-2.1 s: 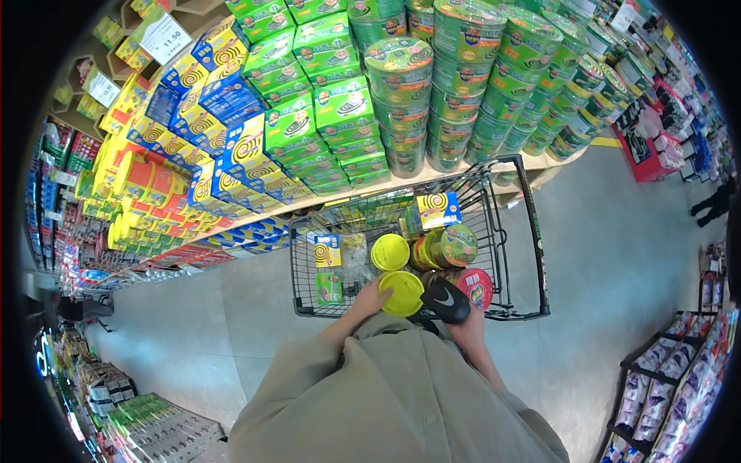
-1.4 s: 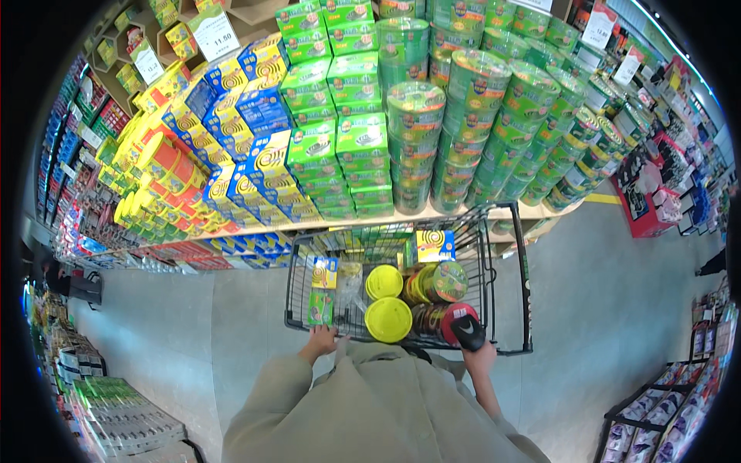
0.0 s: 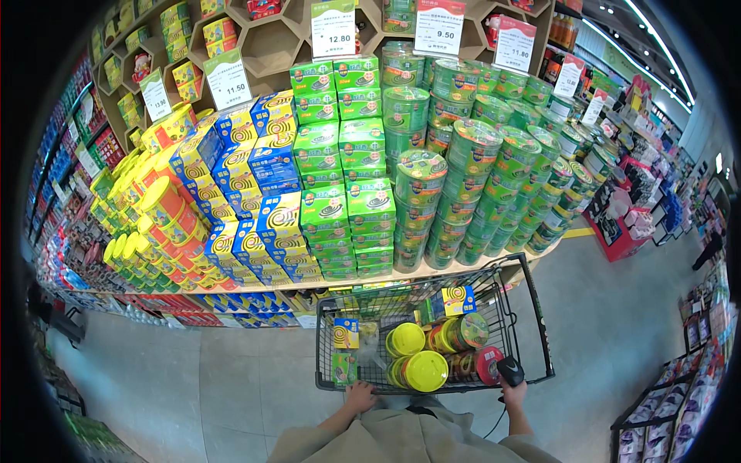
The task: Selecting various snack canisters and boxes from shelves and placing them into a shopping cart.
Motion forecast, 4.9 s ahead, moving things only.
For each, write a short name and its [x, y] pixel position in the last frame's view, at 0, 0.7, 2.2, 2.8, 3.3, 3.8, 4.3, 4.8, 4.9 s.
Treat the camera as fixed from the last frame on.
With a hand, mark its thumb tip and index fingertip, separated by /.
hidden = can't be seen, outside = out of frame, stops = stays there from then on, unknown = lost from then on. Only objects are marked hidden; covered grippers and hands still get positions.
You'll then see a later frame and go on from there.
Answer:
black handheld barcode scanner: [509, 372] [505, 370] [503, 364] [493, 344] [466, 348] [474, 348] [472, 356] [478, 353] [478, 353]
green mosquito coil canister with orange label: [420, 175] [420, 175] [417, 177] [427, 218] [411, 304] [400, 351] [407, 361] stops
left hand: [381, 398]/[374, 388] [392, 322]/[386, 326] [415, 173]/[415, 183] [408, 217]/[403, 227] [375, 306]/[390, 305] [359, 332]/[375, 330] [379, 331]/[393, 335] [393, 333]/[400, 338] [399, 328]/[407, 336]
right hand: [501, 378]/[505, 375] [499, 378]/[503, 374] [498, 373]/[505, 369] [487, 356]/[491, 345] [465, 361]/[465, 344] [470, 360]/[472, 346] [470, 370]/[469, 354] [473, 367]/[472, 350] [472, 366]/[473, 349]

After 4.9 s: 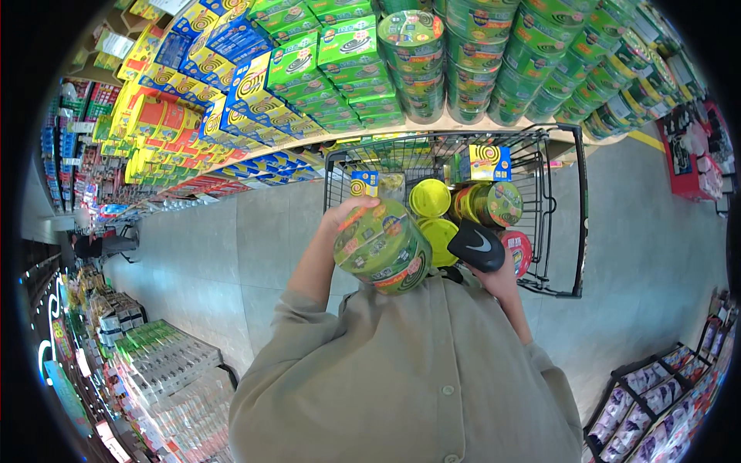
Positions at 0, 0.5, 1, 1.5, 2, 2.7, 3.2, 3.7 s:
black handheld barcode scanner: [477, 247] [465, 260] [457, 261] [459, 248] [463, 245] [462, 254] [479, 261] [478, 254]
green mosquito coil canister with orange label: [382, 245] [373, 250] [367, 247] [382, 221] [395, 193] [412, 192] [433, 185] [437, 191]
left hand: [377, 199]/[395, 207] [372, 210]/[408, 228] [363, 214]/[403, 222] [359, 190]/[376, 192] [365, 180]/[382, 180] [385, 188]/[399, 188] [416, 188]/[417, 194] [428, 193]/[426, 199]
right hand: [466, 262]/[474, 239] [459, 276]/[464, 251] [452, 278]/[454, 255] [452, 266]/[458, 244] [454, 260]/[461, 239] [455, 265]/[463, 245] [467, 274]/[478, 253] [466, 265]/[478, 244]

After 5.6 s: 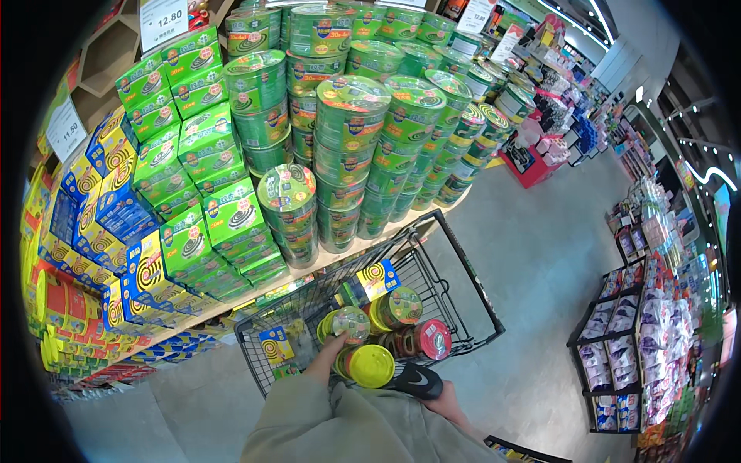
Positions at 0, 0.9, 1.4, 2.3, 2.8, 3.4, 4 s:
black handheld barcode scanner: [418, 381] [413, 385] [394, 376] [383, 366] [401, 354] [427, 337] [422, 334]
green mosquito coil canister with orange label: [348, 326] [343, 325] [361, 317] stops
left hand: [348, 331]/[344, 336] [342, 330]/[337, 328] [333, 356]/[326, 358] [311, 394]/[308, 397] [311, 391]/[308, 395] [321, 383]/[310, 384] [283, 221]/[273, 239]
right hand: [417, 396]/[420, 380] [414, 400]/[419, 386] [396, 391]/[399, 375] [389, 379]/[388, 365] [406, 364]/[403, 348] [429, 348]/[426, 332] [424, 346]/[423, 331]

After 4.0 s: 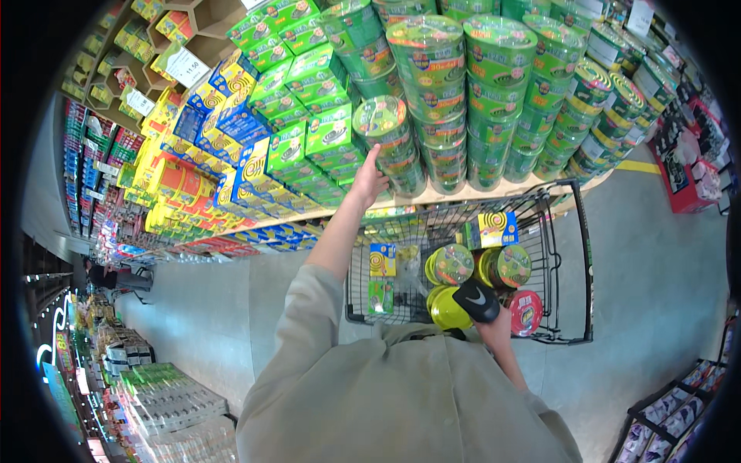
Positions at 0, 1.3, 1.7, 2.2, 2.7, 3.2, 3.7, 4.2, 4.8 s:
black handheld barcode scanner: [477, 301] [476, 299] [475, 303] [478, 305] [466, 302] [455, 305] [447, 321] [434, 330] [447, 332]
green mosquito coil canister with orange label: [383, 125] [388, 126] [389, 130] [388, 161] [382, 257] [364, 289] [345, 319] [351, 306] [408, 264]
left hand: [376, 145]/[374, 161] [392, 125]/[403, 136] [393, 127]/[398, 140] [378, 170]/[388, 174] [353, 251]/[379, 249] [334, 264]/[360, 258] [339, 288]/[381, 285] [347, 273]/[376, 276] [390, 258]/[393, 253]
right hand: [472, 313]/[480, 299] [465, 311]/[477, 296] [465, 315]/[476, 298] [467, 316]/[479, 299] [459, 316]/[468, 298] [450, 321]/[457, 302] [444, 336]/[446, 317] [437, 346]/[437, 327] [446, 344]/[454, 327]

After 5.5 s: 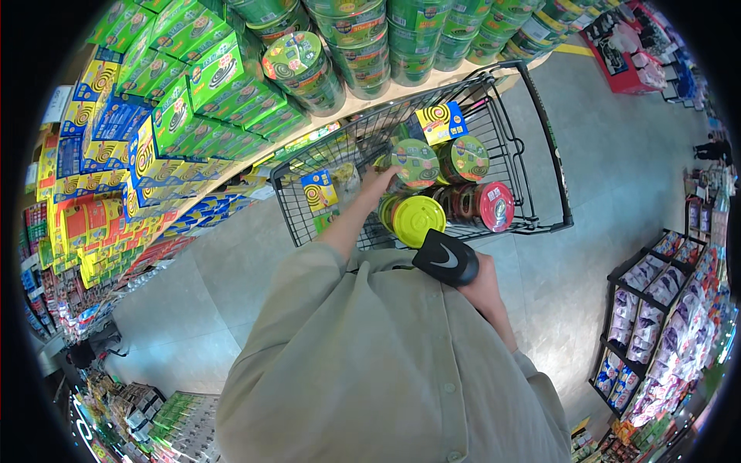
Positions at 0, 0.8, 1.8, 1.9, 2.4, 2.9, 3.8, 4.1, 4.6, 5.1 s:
black handheld barcode scanner: [446, 258] [450, 250] [434, 264] [434, 267] [440, 280] [462, 279] [490, 262] [495, 240] [487, 218] [486, 207]
green mosquito coil canister with orange label: [411, 164] [488, 144] stops
black wire shopping cart: [421, 169] [421, 169] [421, 169] [421, 169] [428, 173] [450, 166] [468, 153] [472, 149] [484, 145] [484, 145]
left hand: [400, 169]/[389, 170] [375, 227]/[363, 226] [368, 260]/[359, 259] [369, 258]/[360, 256] [378, 260]/[366, 255] [389, 249]/[376, 245] [413, 238]/[399, 240] [418, 233]/[407, 234] [405, 215]/[400, 217] [436, 157]/[433, 160]
right hand: [446, 273]/[450, 249] [455, 264]/[454, 243] [437, 279]/[441, 259] [435, 284]/[439, 262] [441, 296]/[448, 276] [465, 294]/[469, 274] [490, 276]/[494, 256] [496, 254]/[499, 234] [491, 232]/[495, 216] [492, 220]/[493, 203]

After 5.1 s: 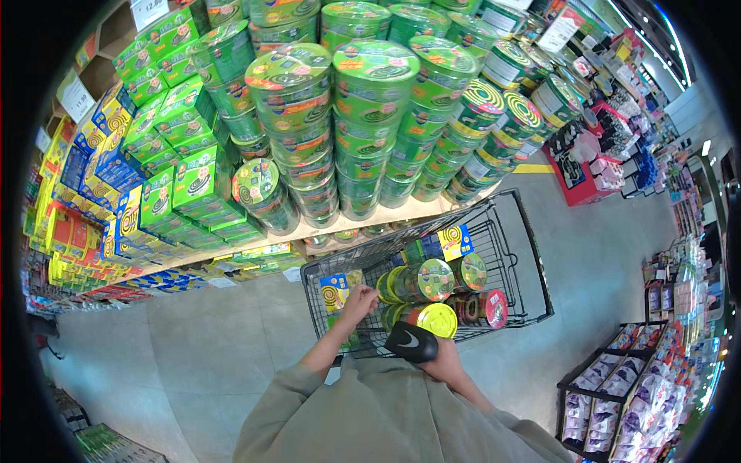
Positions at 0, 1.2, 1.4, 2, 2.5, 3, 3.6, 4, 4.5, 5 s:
black handheld barcode scanner: [411, 343] [465, 316] [471, 314] [455, 315] [451, 320] stops
bright green mosquito coil canister: [375, 76] [375, 76] [379, 76] [379, 81] [373, 80] [376, 84] [377, 95] [402, 152] [382, 303] [386, 302]
left hand: [376, 291]/[373, 293] [343, 58]/[327, 82] [343, 62]/[331, 83] [360, 69]/[342, 84] [353, 67]/[336, 96] [352, 71]/[345, 91] [341, 87]/[344, 102] [334, 159]/[347, 166] [351, 318]/[362, 308] [362, 318]/[367, 313]
right hand: [415, 354]/[418, 339] [464, 333]/[463, 315] [467, 331]/[468, 314] [450, 332]/[450, 315] stops

